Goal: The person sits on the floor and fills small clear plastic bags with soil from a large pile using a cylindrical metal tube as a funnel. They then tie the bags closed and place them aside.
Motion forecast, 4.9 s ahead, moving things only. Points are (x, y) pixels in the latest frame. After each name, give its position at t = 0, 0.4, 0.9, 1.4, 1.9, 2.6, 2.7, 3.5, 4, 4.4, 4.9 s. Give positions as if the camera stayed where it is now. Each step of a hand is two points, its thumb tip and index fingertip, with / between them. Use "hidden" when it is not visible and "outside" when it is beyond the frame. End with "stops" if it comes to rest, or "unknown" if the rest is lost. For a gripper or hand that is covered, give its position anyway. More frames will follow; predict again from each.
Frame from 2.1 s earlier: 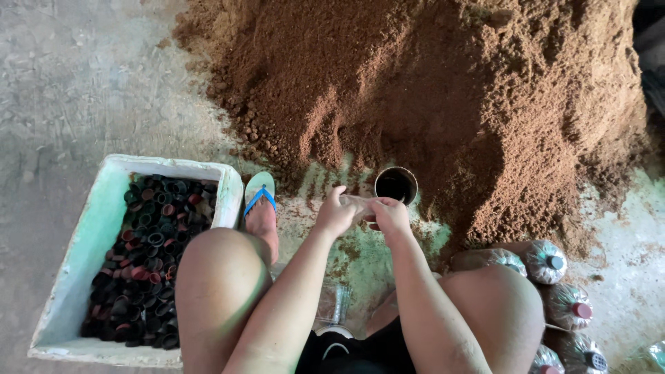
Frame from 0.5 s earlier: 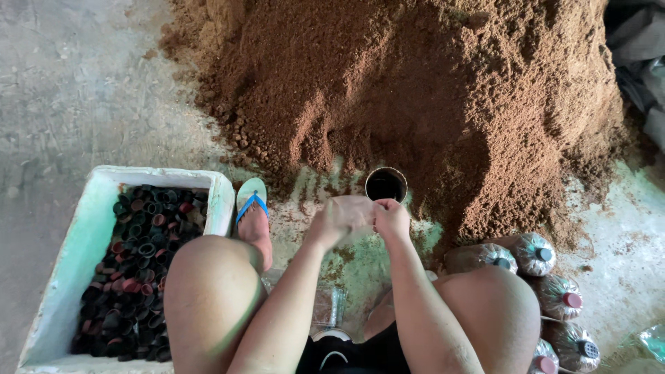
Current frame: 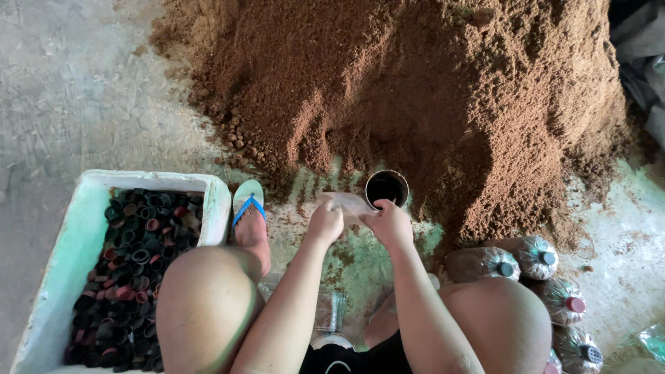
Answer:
clear plastic bag: (348, 205) (349, 181) (361, 165) (356, 180) (354, 188) (349, 185) (347, 184) (317, 168) (311, 184) (307, 192) (315, 191)
grey cylindrical tube: (387, 189) (387, 189) (387, 189) (380, 206) (372, 217) (374, 226) (370, 226) (342, 237) (339, 251) (354, 247) (363, 255)
left hand: (345, 209)/(340, 203) (339, 179)/(339, 171) (348, 169)/(337, 166) (355, 193)/(345, 189) (349, 211)/(343, 210) (338, 194)/(329, 194) (330, 189)/(324, 188) (321, 183)/(307, 172) (322, 199)/(304, 183) (328, 199)/(313, 191) (327, 200)/(323, 200)
right hand: (357, 218)/(373, 206) (362, 198)/(371, 190) (420, 191)/(407, 200) (398, 208)/(382, 216) (384, 223)/(378, 228) (384, 232)/(386, 227) (380, 234)/(383, 226) (357, 235)/(370, 211) (354, 240)/(360, 206) (346, 251)/(372, 201) (355, 262)/(370, 210)

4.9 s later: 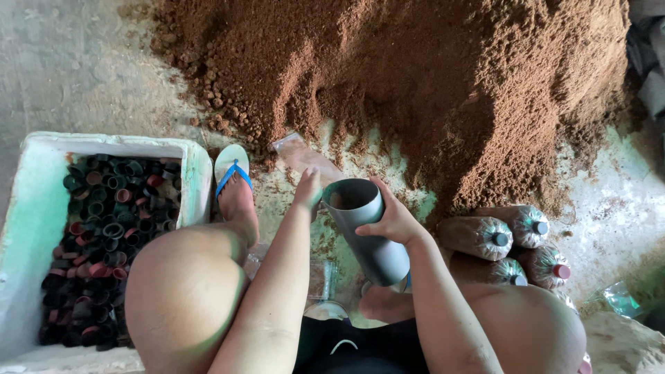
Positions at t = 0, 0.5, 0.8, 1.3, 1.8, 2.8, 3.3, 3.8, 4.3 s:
clear plastic bag: (306, 157) (311, 160) (311, 162) (310, 166) (307, 162) (334, 101) (348, 80) (359, 81) (367, 66)
grey cylindrical tube: (367, 232) (370, 226) (366, 230) (361, 241) (353, 236) (361, 194) (361, 193) (362, 190) (366, 186)
left hand: (319, 167)/(314, 167) (334, 185)/(331, 185) (334, 199)/(323, 188) (328, 200)/(329, 192) (332, 209)/(324, 188) (362, 164)/(345, 134) (367, 152)/(330, 116) (364, 156)/(329, 122) (361, 151)/(329, 123)
right hand: (353, 236)/(368, 179) (349, 218)/(383, 173) (345, 221)/(379, 177) (336, 221)/(373, 187) (328, 217)/(365, 183) (347, 183)/(370, 131) (350, 175)/(392, 128) (357, 172)/(397, 130) (367, 172)/(405, 136)

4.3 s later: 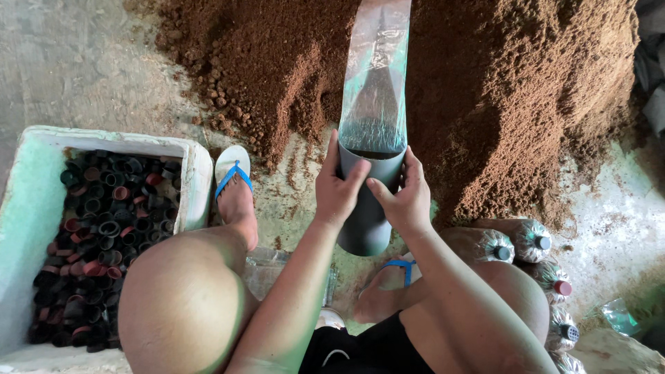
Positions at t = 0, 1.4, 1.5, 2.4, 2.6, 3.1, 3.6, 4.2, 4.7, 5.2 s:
clear plastic bag: (375, 75) (373, 75) (375, 75) (364, 72) (379, 71) (375, 83) (371, 85) (374, 81) (389, 86) (386, 102)
grey cylindrical tube: (369, 197) (368, 205) (369, 205) (371, 203) (370, 209) (373, 213) (374, 216) (371, 215) (375, 217) (374, 221)
left hand: (366, 162)/(333, 131) (339, 147)/(343, 137) (344, 147)/(347, 133) (360, 151)/(349, 135) (361, 144)/(352, 135) (361, 146)/(339, 137) (361, 150)/(331, 146) (367, 152)/(329, 139) (373, 156)/(336, 134) (377, 160)/(338, 142)
right hand: (370, 183)/(411, 148) (374, 178)/(410, 147) (376, 178)/(411, 150) (382, 172)/(404, 146) (415, 152)/(414, 140) (406, 154)/(412, 141) (401, 155)/(415, 142) (407, 160)/(415, 144) (420, 160)/(426, 148) (406, 167)/(422, 156)

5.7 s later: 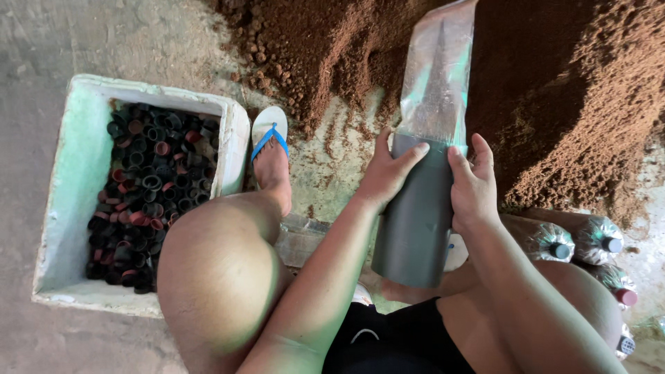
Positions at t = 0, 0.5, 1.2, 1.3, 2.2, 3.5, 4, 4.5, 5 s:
clear plastic bag: (436, 75) (435, 78) (412, 51) (410, 55) (496, 119) (414, 243) (388, 243) (369, 251) (385, 268)
grey cylindrical tube: (419, 212) (412, 212) (393, 197) (390, 198) (369, 180) (420, 132) (427, 108) (432, 159) (441, 199)
left hand: (435, 144)/(392, 128) (434, 147)/(394, 132) (392, 121)/(382, 130) (409, 124)/(392, 129) (384, 208)/(380, 143) (410, 125)/(440, 107) (426, 183)/(395, 126) (416, 209)/(398, 160) (429, 229)/(408, 205)
right hand: (460, 148)/(480, 138) (449, 146)/(469, 141) (429, 132)/(438, 121) (430, 135)/(435, 126) (404, 167)/(444, 133) (393, 183)/(428, 143) (401, 152)/(423, 143) (400, 184)/(416, 185) (420, 210)/(417, 225)

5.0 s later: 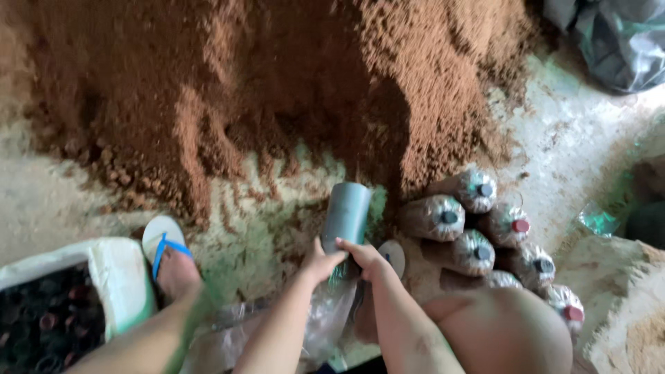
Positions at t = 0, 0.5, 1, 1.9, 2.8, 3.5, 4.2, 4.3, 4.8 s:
clear plastic bag: (328, 310) (335, 284) (346, 256) (343, 211) (335, 189) (287, 214) (284, 234) (290, 232) (328, 224)
grey cylindrical tube: (346, 219) (349, 192) (359, 165) (355, 137) (351, 112) (305, 124) (292, 148) (296, 149) (337, 167)
left hand: (345, 253)/(324, 238) (346, 228)/(326, 225) (354, 196)/(343, 196) (348, 169)/(335, 165) (344, 149)/(325, 134) (299, 184)/(273, 146) (298, 210)/(273, 179) (311, 200)/(288, 186) (345, 180)/(319, 198)
right hand: (332, 240)/(343, 250) (333, 212)/(349, 214) (345, 188)/(363, 182) (342, 161)/(369, 150) (331, 138)/(367, 125) (282, 173)/(328, 133) (270, 200)/(315, 152) (284, 189)/(314, 163) (336, 180)/(339, 197)

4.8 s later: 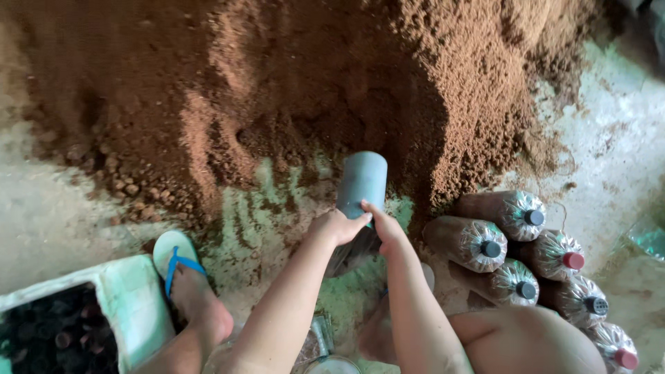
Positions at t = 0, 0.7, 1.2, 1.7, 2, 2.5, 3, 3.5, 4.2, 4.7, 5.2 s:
clear plastic bag: (351, 252) (352, 228) (352, 191) (340, 190) (334, 202) (340, 241) hidden hidden hidden (314, 250) (331, 274)
grey cylindrical tube: (362, 187) (366, 143) (361, 98) (355, 84) (356, 97) (352, 155) (330, 186) (313, 188) (310, 179) (308, 155) (333, 183)
left hand: (374, 213)/(341, 224) (374, 172)/(349, 175) (373, 146)/(345, 129) (362, 134)/(334, 121) (358, 152)/(328, 130) (358, 228)/(318, 178) (322, 270)/(272, 212) (311, 271)/(266, 214) (308, 255)/(271, 209) (309, 216)/(284, 203) (336, 209)/(316, 221)
right hand: (361, 199)/(362, 214) (353, 173)/(372, 155) (346, 137)/(369, 109) (347, 119)/(364, 105) (341, 137)/(363, 115) (406, 170)/(367, 158) (379, 191)/(346, 184) (358, 194)/(332, 178) (294, 249)/(323, 180) (304, 222)/(325, 173) (335, 205)/(346, 210)

